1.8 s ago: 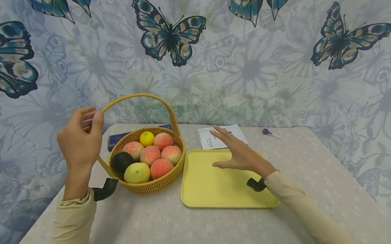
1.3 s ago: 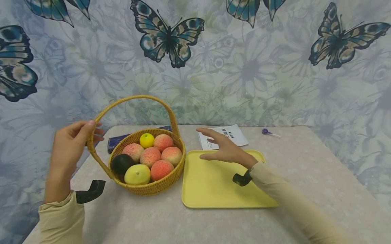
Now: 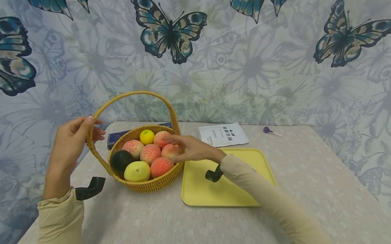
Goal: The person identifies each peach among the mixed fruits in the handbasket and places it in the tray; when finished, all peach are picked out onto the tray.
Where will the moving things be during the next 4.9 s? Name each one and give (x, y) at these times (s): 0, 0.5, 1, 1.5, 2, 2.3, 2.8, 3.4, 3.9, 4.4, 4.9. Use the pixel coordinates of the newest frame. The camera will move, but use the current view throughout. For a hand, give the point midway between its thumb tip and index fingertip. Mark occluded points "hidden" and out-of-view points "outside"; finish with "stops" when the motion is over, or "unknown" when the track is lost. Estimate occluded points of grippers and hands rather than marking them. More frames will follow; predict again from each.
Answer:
red-pink peach: (161, 167) (161, 167) (161, 167) (161, 167) (160, 168) (160, 168) (162, 164) (159, 159) (167, 152) (175, 154) (185, 148)
right hand: (162, 149) (155, 157) (152, 162) (151, 168) (151, 169) (151, 168) (154, 163) (153, 155) (161, 145) (168, 149) (178, 143)

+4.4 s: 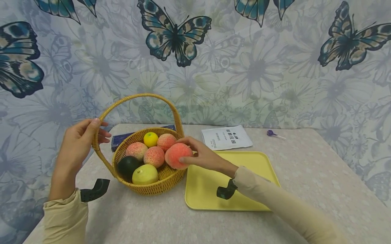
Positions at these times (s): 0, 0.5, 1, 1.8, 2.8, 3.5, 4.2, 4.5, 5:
red-pink peach: (179, 156) (189, 150) (199, 146) (205, 152) (205, 157) stops
right hand: (172, 151) (182, 145) (193, 143) (199, 148) (199, 153) (200, 153) (200, 154) stops

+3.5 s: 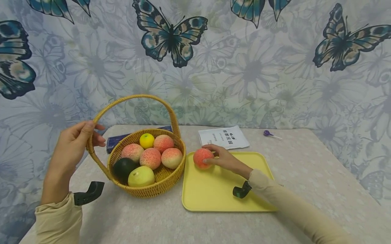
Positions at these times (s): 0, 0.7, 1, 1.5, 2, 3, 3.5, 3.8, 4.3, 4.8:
right hand: (197, 154) (197, 155) (196, 157) (196, 157) (196, 157) (176, 144) (167, 146) (165, 150) (160, 155) (160, 158)

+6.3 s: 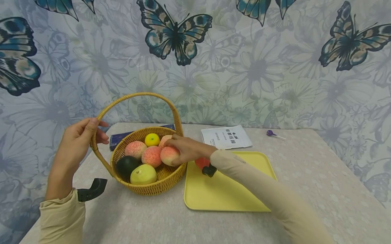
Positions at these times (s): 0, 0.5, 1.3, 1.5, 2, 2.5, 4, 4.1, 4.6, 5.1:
pale cream and pink peach: (170, 156) (168, 155) (169, 154) (170, 154) (175, 151) (182, 151) (207, 150) (209, 151) (219, 149) (225, 149)
right hand: (162, 155) (159, 153) (162, 152) (162, 151) (169, 147) (176, 146) (202, 146) (204, 146) (215, 144) (220, 145)

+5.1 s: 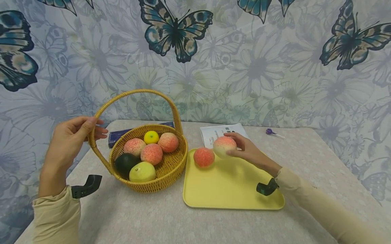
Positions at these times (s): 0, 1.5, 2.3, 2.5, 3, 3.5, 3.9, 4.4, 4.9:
pale cream and pink peach: (225, 148) (227, 157) stops
right hand: (220, 143) (222, 154) (224, 154) (224, 155) (223, 155) (224, 155) (223, 155) (223, 151) (205, 138)

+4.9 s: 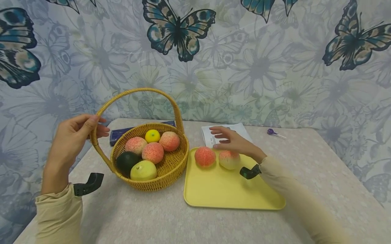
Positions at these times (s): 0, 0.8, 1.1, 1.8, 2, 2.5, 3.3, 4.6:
right hand: (207, 137) (175, 135) (165, 135) (152, 142) (150, 142) (145, 144) (142, 147) (143, 152)

